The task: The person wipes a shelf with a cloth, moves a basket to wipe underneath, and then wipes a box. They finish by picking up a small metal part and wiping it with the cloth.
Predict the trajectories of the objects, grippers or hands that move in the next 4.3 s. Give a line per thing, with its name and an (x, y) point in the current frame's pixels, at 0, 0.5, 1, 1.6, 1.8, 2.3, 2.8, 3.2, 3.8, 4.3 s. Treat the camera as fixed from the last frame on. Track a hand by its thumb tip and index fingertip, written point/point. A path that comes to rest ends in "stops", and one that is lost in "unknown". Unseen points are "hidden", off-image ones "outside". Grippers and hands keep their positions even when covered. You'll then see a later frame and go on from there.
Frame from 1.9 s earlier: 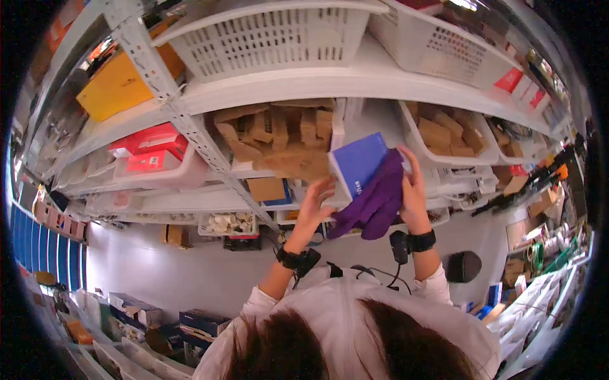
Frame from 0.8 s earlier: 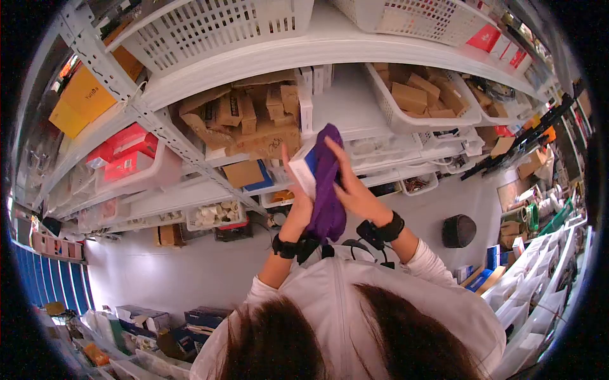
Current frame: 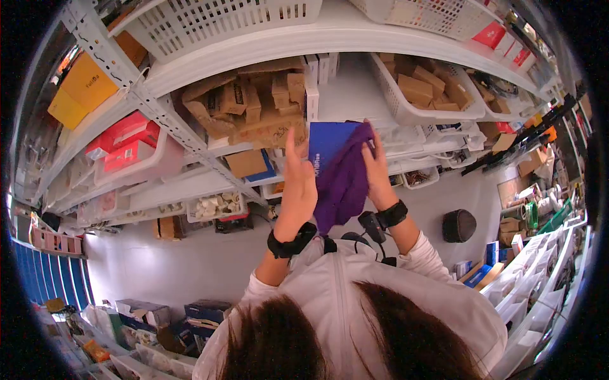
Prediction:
purple cloth: (343, 185) (359, 185) (363, 186) (362, 187) (365, 185) (348, 189) (344, 188) (320, 186) (285, 196) (275, 193)
blue and white Junba box: (330, 152) (342, 149) (338, 165) (338, 161) (341, 160) (328, 149) (312, 164) (298, 167) stops
left hand: (305, 158)/(294, 133) (324, 183)/(327, 176) (292, 139)/(303, 148) (303, 168)/(319, 163) (311, 185)/(319, 180) (319, 197)/(318, 175) (325, 200)/(307, 168) (290, 178)/(303, 163) (282, 176)/(294, 160) (268, 172)/(277, 161)
right hand: (360, 144)/(368, 120) (386, 142)/(376, 124) (378, 147)/(369, 126) (375, 144)/(366, 125) (378, 143)/(368, 124) (370, 143)/(355, 124) (350, 147)/(340, 125) (327, 184)/(320, 144) (302, 206)/(303, 153) (318, 197)/(326, 168)

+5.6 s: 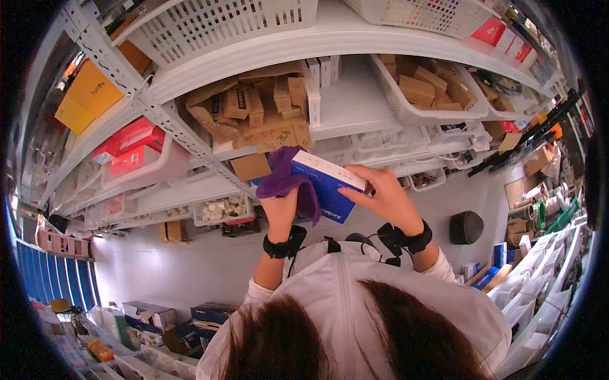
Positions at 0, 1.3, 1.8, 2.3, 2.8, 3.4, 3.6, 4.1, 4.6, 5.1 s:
purple cloth: (284, 180) (314, 202) (299, 197) (308, 186) (284, 162) (293, 168) (297, 177) (302, 186) (300, 186) (296, 210)
blue and white Junba box: (326, 185) (303, 161) (314, 154) (330, 141) (328, 148) (334, 141) (339, 142) (343, 145) (346, 144) (303, 159)
left hand: (301, 178)/(292, 168) (322, 188)/(316, 175) (301, 179)/(302, 173) (309, 171)/(311, 171) (293, 157)/(293, 151) (313, 171)/(317, 166) (315, 176)/(317, 172) (301, 175)/(297, 170) (304, 179)/(301, 173) (331, 201)/(317, 175)
right hand: (344, 191)/(344, 170) (335, 189)/(324, 167) (341, 158)/(345, 134) (358, 145)/(360, 132) (351, 161)/(354, 143) (370, 161)/(362, 150) (376, 161)/(364, 152) (383, 165)/(370, 155) (385, 168)/(377, 157) (325, 217)/(316, 192)

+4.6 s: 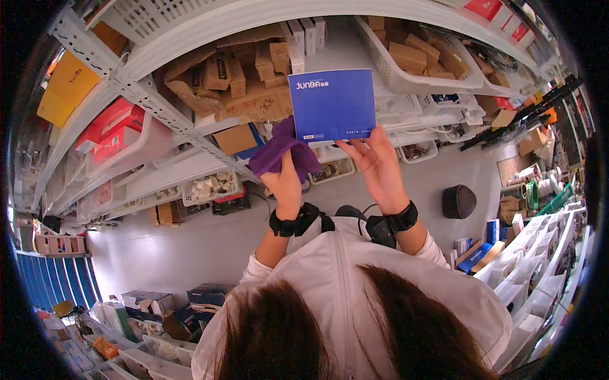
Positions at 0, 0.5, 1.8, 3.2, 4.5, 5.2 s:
purple cloth: (284, 154) (281, 180) (268, 161) (254, 172) (299, 154) (342, 195)
blue and white Junba box: (332, 105) (285, 124) (335, 57) (323, 62) stops
blue and white Junba box: (296, 59) (296, 59) (296, 59) (293, 59) (349, 141) (382, 171)
left hand: (288, 146)/(285, 140) (318, 169)/(302, 142) (280, 148)/(277, 137) (268, 167)/(262, 152) (319, 152)/(311, 145) (325, 175)/(329, 164)
right hand: (375, 131)/(366, 120) (310, 185)/(299, 158) (340, 67)/(351, 63) (296, 79)/(307, 72) (374, 138)/(385, 124) (404, 139)/(391, 130)

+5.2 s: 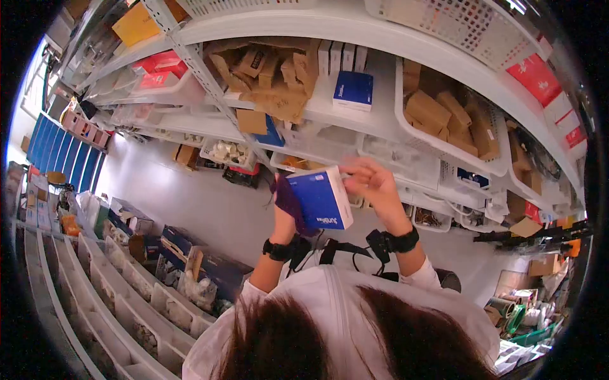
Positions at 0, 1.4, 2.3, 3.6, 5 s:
purple cloth: (290, 204) (333, 188) (344, 192) (339, 203) (331, 200)
blue and white Junba box: (321, 199) (286, 182) (325, 156) (326, 168) (320, 174)
left hand: (282, 179)/(296, 175) (252, 177)/(253, 175) (322, 177)/(319, 175) (319, 185)/(310, 173) (307, 170)/(324, 158)
right hand: (351, 179)/(347, 166) (369, 146)/(355, 147) (358, 161)/(355, 154) (356, 163)/(353, 161) (339, 203)/(336, 170)

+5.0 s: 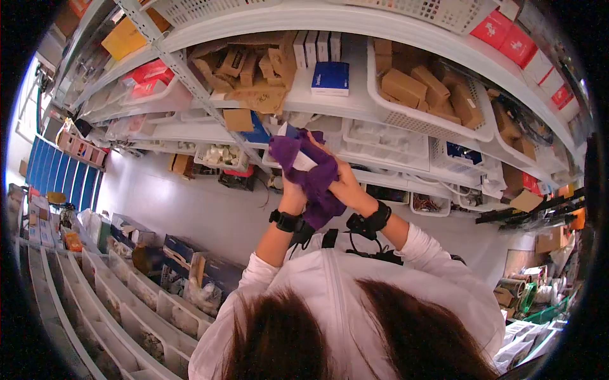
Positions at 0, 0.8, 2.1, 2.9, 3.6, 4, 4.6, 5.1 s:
purple cloth: (312, 178) (317, 174) (253, 131) (216, 153) (227, 155) (228, 160) (212, 168) (212, 166)
blue and white Junba box: (300, 155) (303, 142) (268, 117) (289, 73) (302, 63) (303, 55) hidden hidden
left hand: (287, 151)/(304, 140) (295, 165)/(287, 153) (249, 109)/(253, 117) (206, 131)/(209, 142) (220, 130)/(221, 141) (221, 136)/(222, 146) (201, 146)/(204, 156) (201, 144)/(204, 153)
right hand: (319, 178)/(312, 146) (336, 153)/(335, 153) (274, 121)/(286, 116) (286, 71)/(300, 60) (296, 80)/(315, 55) (297, 73)/(315, 56) (301, 60)/(313, 52) (320, 83)/(341, 68)

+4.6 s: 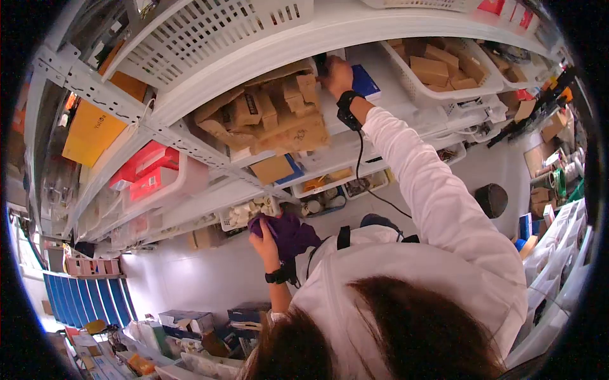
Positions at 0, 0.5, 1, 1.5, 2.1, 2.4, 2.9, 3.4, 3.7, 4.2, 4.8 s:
purple cloth: (287, 235) (284, 232) (301, 210) (299, 214) (305, 209) (307, 209) (303, 218) (306, 215) (308, 213) (300, 223) (323, 199)
blue and white Junba box: (363, 83) (350, 84) (348, 86) (347, 82) (325, 86) stops
left hand: (262, 218)/(267, 226) (258, 216)/(265, 223) (277, 194)/(281, 200) (271, 199)/(278, 208) (279, 193)/(286, 204) (283, 193)/(285, 204) (275, 202)/(282, 214) (281, 199)/(287, 211) (283, 196)/(289, 208) (272, 210)/(278, 220) (303, 181)/(306, 193)
right hand: (318, 78)/(328, 65) (352, 95)/(366, 73) (348, 105)/(373, 77) (335, 100)/(365, 75) (327, 93)/(342, 86) (333, 81)/(340, 78) (324, 58)/(330, 45) (323, 70)/(329, 57) (333, 57)/(336, 46) (342, 56)/(349, 48) (339, 94)/(348, 85)

